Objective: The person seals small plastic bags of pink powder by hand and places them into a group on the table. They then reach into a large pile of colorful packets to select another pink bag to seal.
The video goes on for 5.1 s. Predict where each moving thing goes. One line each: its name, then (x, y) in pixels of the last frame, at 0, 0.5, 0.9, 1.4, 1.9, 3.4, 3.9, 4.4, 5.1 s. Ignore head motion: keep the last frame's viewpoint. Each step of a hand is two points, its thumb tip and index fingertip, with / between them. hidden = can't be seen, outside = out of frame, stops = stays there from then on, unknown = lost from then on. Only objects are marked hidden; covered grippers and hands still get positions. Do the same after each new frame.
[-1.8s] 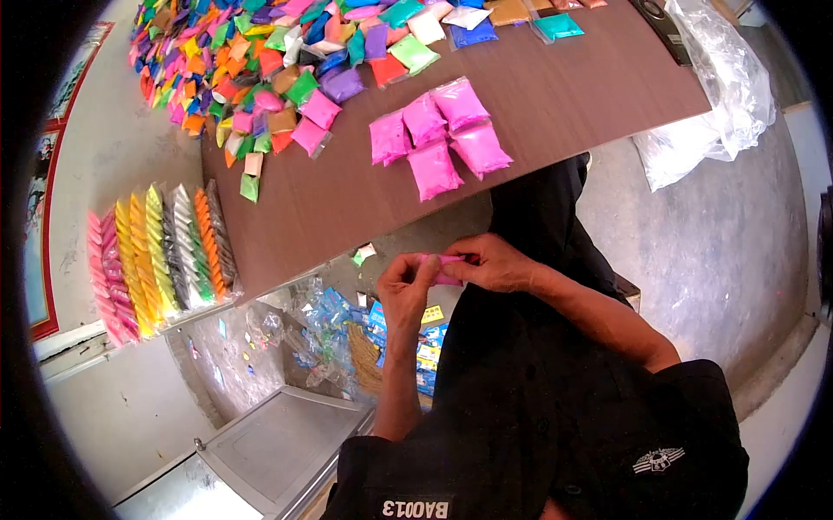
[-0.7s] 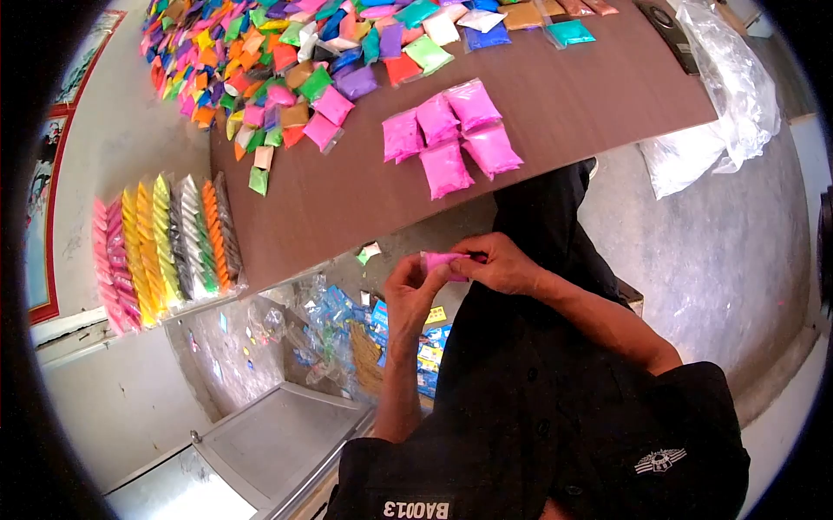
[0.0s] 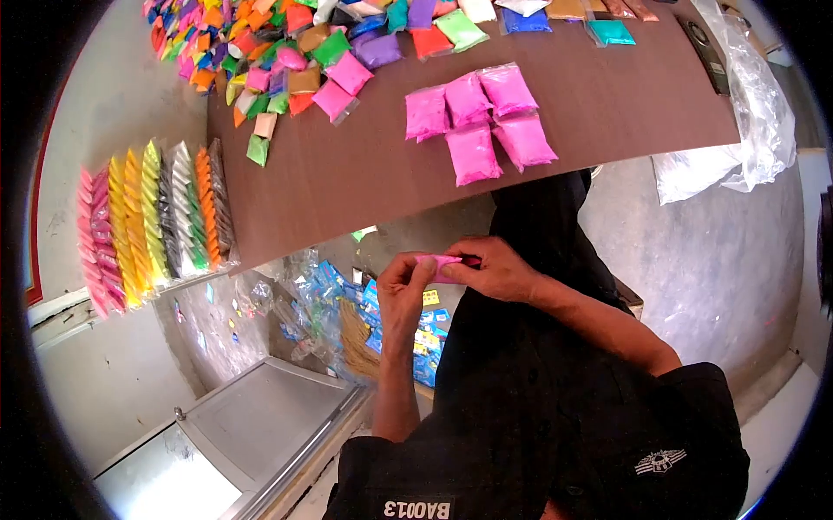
small pink packet: (441, 268) (434, 258) (433, 264) (429, 266) (425, 263) (457, 269) (458, 262) stops
left hand: (430, 261)/(434, 262) (426, 263)/(428, 263) (430, 270)/(429, 269) (426, 269)/(426, 266) (422, 268)/(423, 268) (441, 259)/(445, 265) (458, 265)/(460, 269) (459, 269)/(458, 269) (454, 263)/(456, 266)
right hand: (446, 271)/(447, 263) (440, 270)/(440, 259) (441, 271)/(439, 265) (433, 264)/(433, 256) (431, 260)/(432, 256) (454, 258)/(455, 260) (460, 257)/(458, 259) stops

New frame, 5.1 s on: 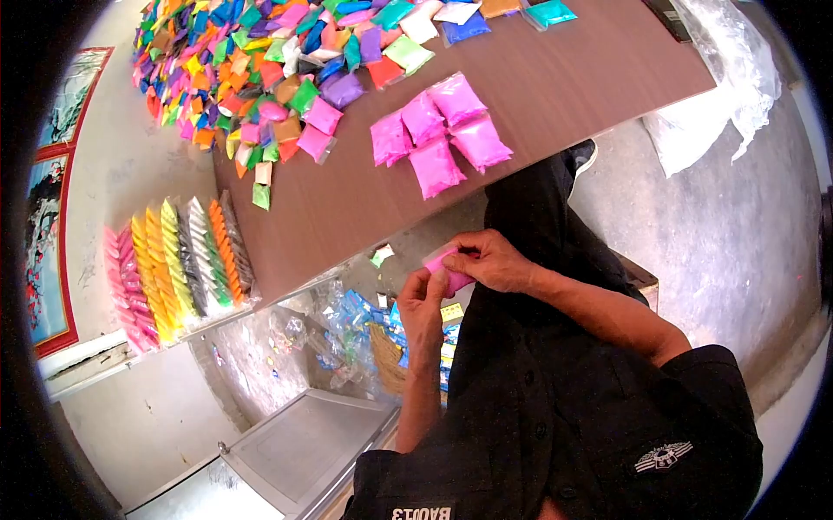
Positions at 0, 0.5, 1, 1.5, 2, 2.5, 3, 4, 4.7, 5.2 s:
small pink packet: (448, 270) (450, 276) (451, 274) (371, 281) (328, 222) (335, 224) stops
thin pink plastic sculpting knife: hidden hidden hidden (354, 272) (324, 253) (327, 233) (332, 221) (339, 235) (321, 231) (321, 229)
left hand: (440, 271)/(445, 274) (431, 271)/(433, 272) (443, 285)/(442, 281) (358, 281)/(356, 275) (321, 261)/(321, 259) (324, 237)/(325, 237) (329, 224)/(330, 226) (333, 242)/(336, 245) (320, 234)/(322, 239) (320, 234)/(320, 236)
right hand: (446, 263)/(449, 264) (445, 264)/(448, 266) (447, 255)/(449, 262) (371, 268)/(372, 263) (335, 230)/(322, 208) (356, 251)/(335, 225) (357, 247)/(335, 226) (349, 237)/(343, 228) stops

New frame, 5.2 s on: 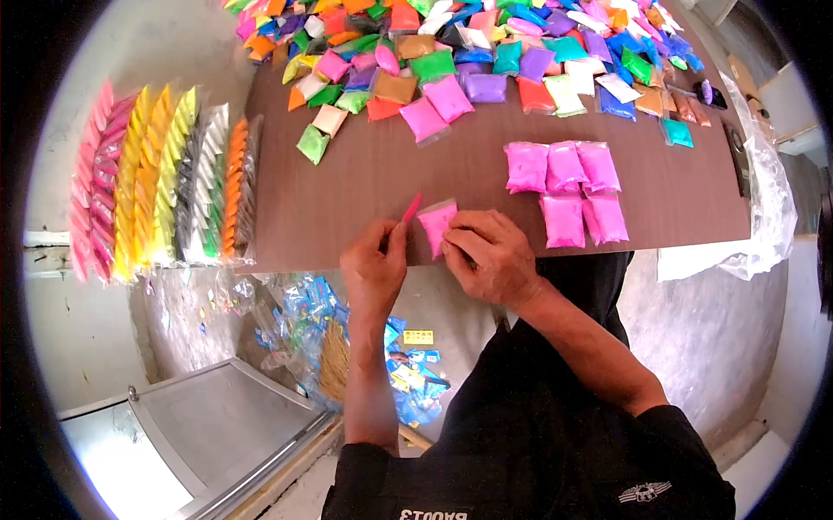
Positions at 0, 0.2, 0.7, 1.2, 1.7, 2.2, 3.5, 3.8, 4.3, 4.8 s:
small pink packet: (440, 226) (441, 224) (442, 224) (441, 228) (437, 230) (437, 232) (429, 234) stops
thin pink plastic sculpting knife: (402, 222) (426, 235) (419, 217) (408, 237) (403, 265) (403, 266) (400, 257) (412, 248) (410, 228) (410, 228)
left hand: (400, 228)/(396, 230) (417, 237)/(413, 239) (416, 224)/(411, 228) (408, 242)/(404, 247) (404, 274)/(403, 278) (405, 274)/(405, 280) (401, 261)/(397, 264) (410, 252)/(407, 254) (400, 231)/(395, 235) (404, 230)/(400, 235)

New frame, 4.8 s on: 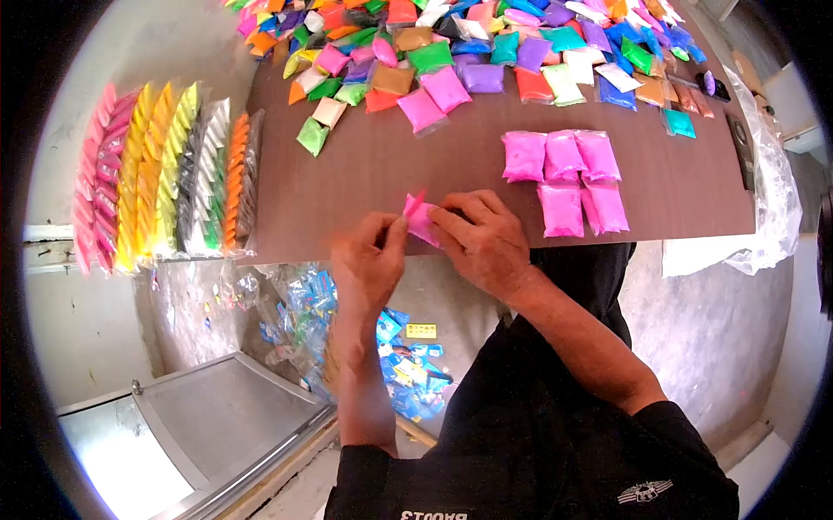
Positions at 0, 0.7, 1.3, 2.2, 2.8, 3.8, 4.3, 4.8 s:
small pink packet: (423, 221) (421, 219) (431, 218) (434, 217) (433, 218) (461, 280) (503, 307) (517, 313)
thin pink plastic sculpting knife: (406, 217) (373, 232) (421, 227) (404, 198) (421, 229) (373, 210) stops
left hand: (400, 219)/(396, 224) (368, 239)/(367, 242) (417, 231)/(414, 228) (403, 198)/(397, 206) (414, 233)/(412, 238) (448, 283)/(442, 263) (498, 308)/(495, 296) (516, 310)/(514, 309)
right hand: (442, 230)/(438, 213) (436, 236)/(443, 213) (446, 212)/(453, 208) (453, 210)/(456, 206) (451, 211)/(456, 210) (482, 277)/(483, 262) (516, 311)/(511, 301) (525, 316)/(523, 309)

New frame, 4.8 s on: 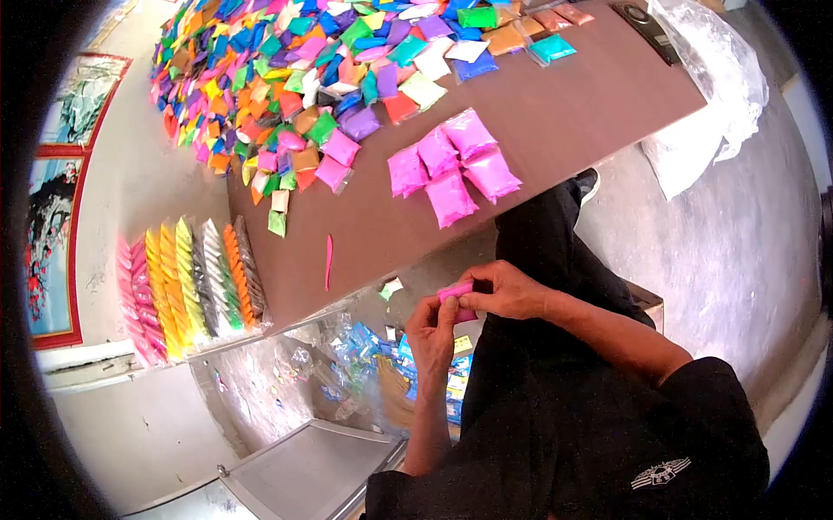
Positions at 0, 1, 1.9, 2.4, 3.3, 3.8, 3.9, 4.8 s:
right hand: (463, 301)/(465, 295) (464, 295)/(465, 292) (464, 285)/(467, 289) stops

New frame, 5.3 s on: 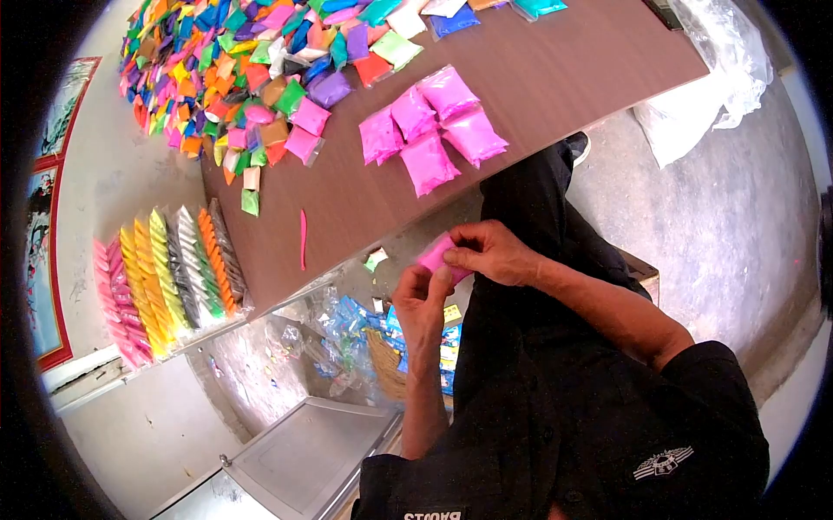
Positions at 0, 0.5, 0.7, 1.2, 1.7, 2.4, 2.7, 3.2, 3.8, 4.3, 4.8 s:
small pink packet: (444, 259) (451, 273) (450, 276) (445, 268) (447, 275) (446, 270) (441, 271) (433, 272) (438, 264) (442, 274) (445, 269)
left hand: (442, 267)/(444, 267) (437, 267)/(439, 267) (431, 267)/(434, 266) (439, 266)/(442, 260) (438, 266)/(442, 268) (452, 270)/(451, 261) (447, 269)/(448, 263) (446, 271)/(442, 267) (439, 269)/(418, 258) (426, 267)/(430, 271) (441, 270)/(446, 270)

